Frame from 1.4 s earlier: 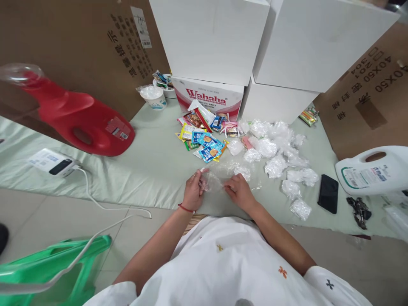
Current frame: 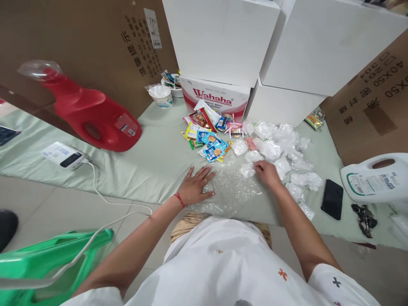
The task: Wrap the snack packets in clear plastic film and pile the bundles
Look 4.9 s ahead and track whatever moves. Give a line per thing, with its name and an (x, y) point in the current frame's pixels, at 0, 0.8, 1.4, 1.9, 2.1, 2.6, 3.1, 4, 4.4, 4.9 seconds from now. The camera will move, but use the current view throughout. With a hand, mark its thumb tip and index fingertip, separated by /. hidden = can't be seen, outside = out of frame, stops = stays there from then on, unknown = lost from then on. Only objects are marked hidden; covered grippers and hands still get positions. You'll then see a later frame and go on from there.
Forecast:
clear plastic film sheet: (229, 189) (229, 189) (228, 189) (226, 187) (227, 188) (226, 187) (227, 187) (217, 187) (223, 187) (217, 178)
bunch of blue snack packets: (212, 145) (212, 145) (214, 144) (209, 136) (208, 133) (218, 133) (218, 149) (222, 189) (224, 188) (223, 184)
left hand: (214, 193)/(216, 172) (213, 181)/(213, 165) (213, 182)/(213, 166) (213, 182)/(213, 166) (213, 182)/(213, 166) (212, 182)/(213, 166) (212, 182)/(213, 167) (199, 189)/(204, 173) (203, 218)/(212, 217) (190, 179)/(190, 176)
right hand: (257, 167)/(254, 167) (260, 214)/(253, 211) (218, 157)/(217, 143) unknown

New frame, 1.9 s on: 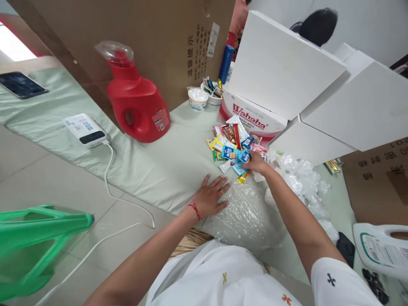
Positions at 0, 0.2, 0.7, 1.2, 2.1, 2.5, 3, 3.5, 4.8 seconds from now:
clear plastic film sheet: (242, 214) (243, 215) (242, 214) (243, 214) (236, 213) (239, 213) (233, 201) (233, 199) (236, 210)
bunch of blue snack packets: (234, 153) (233, 150) (244, 152) (237, 168) (238, 215) (240, 214) (237, 207) (241, 207) (233, 208)
left hand: (229, 204)/(232, 186) (229, 204)/(232, 186) (229, 203)/(232, 186) (228, 203)/(231, 186) (216, 210)/(226, 193) (212, 244)/(222, 246) (208, 194)/(208, 190) (237, 216)/(246, 208) (225, 193)/(218, 185)

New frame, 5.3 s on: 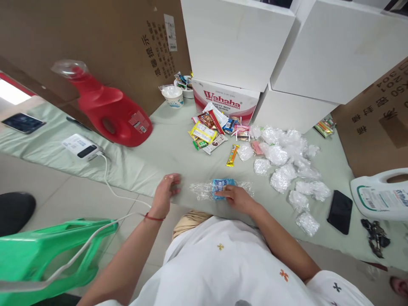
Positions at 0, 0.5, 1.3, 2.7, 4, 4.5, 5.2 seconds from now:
clear plastic film sheet: (220, 189) (233, 186) (232, 186) (240, 186) hidden (317, 130) (317, 130)
bunch of blue snack packets: (223, 188) (230, 183) (229, 186) (240, 186) hidden (317, 130) (317, 130)
left hand: (177, 180)/(182, 183) (222, 183)/(224, 187) (223, 190)/(232, 189) (237, 195)/(241, 196) unknown

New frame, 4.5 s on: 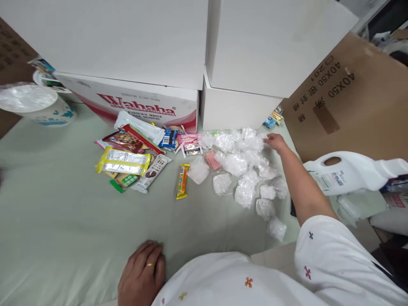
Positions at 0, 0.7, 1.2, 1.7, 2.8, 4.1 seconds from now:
clear plastic film sheet: hidden (207, 223) (183, 227) (188, 245) (195, 231) (201, 234)
left hand: (160, 252)/(164, 248) (207, 231)/(207, 225) (174, 234)/(174, 231) (176, 247)/(177, 244) (170, 228)/(171, 228) (165, 251)/(164, 255)
right hand: (269, 131)/(273, 134) (213, 228)/(208, 222) (241, 208)/(245, 202) (200, 236)/(201, 224) (218, 220)/(219, 214) (234, 227)/(234, 220)

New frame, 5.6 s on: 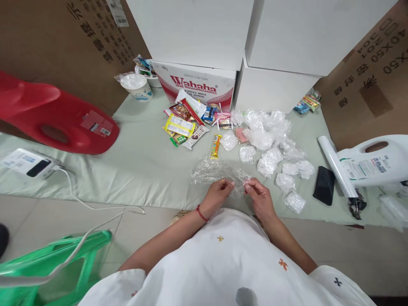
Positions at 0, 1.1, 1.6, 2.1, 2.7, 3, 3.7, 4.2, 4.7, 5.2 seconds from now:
clear plastic film sheet: (220, 174) (214, 182) (215, 182) (215, 176) (221, 179) (225, 175) (232, 182) (226, 175) (230, 183) (231, 184)
left hand: (236, 181)/(229, 191) (219, 188)/(214, 189) (219, 188)/(218, 185) (207, 185)/(204, 189) (206, 187)/(200, 185) (226, 179)/(225, 184) (227, 180)/(226, 191) (221, 174)/(219, 187) (228, 182)/(228, 185) (232, 186)/(228, 190)
right hand: (246, 186)/(244, 186) (250, 201)/(241, 198) (232, 197)/(227, 196) (237, 190)/(231, 188) (235, 183)/(232, 186) (222, 192)/(216, 191) (231, 184)/(231, 185) (226, 201)/(230, 188) (234, 187)/(233, 188) (236, 188)/(235, 187)

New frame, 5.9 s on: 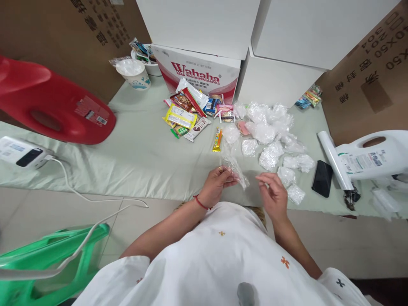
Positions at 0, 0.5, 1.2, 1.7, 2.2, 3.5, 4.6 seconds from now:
clear plastic film sheet: (234, 170) (233, 165) (233, 169) (242, 171) (228, 171) (231, 174) (226, 177)
left hand: (235, 168)/(231, 175) (233, 166)/(228, 173) (249, 184)/(240, 188) (232, 174)/(224, 181) (210, 178)/(208, 178) (231, 161)/(226, 162) (209, 163)/(210, 151)
right hand: (260, 184)/(253, 178) (253, 181)/(249, 182) (251, 183)/(249, 186) (259, 180)/(260, 167) (241, 168)/(240, 172) (236, 165)/(238, 168) (250, 162)/(250, 163)

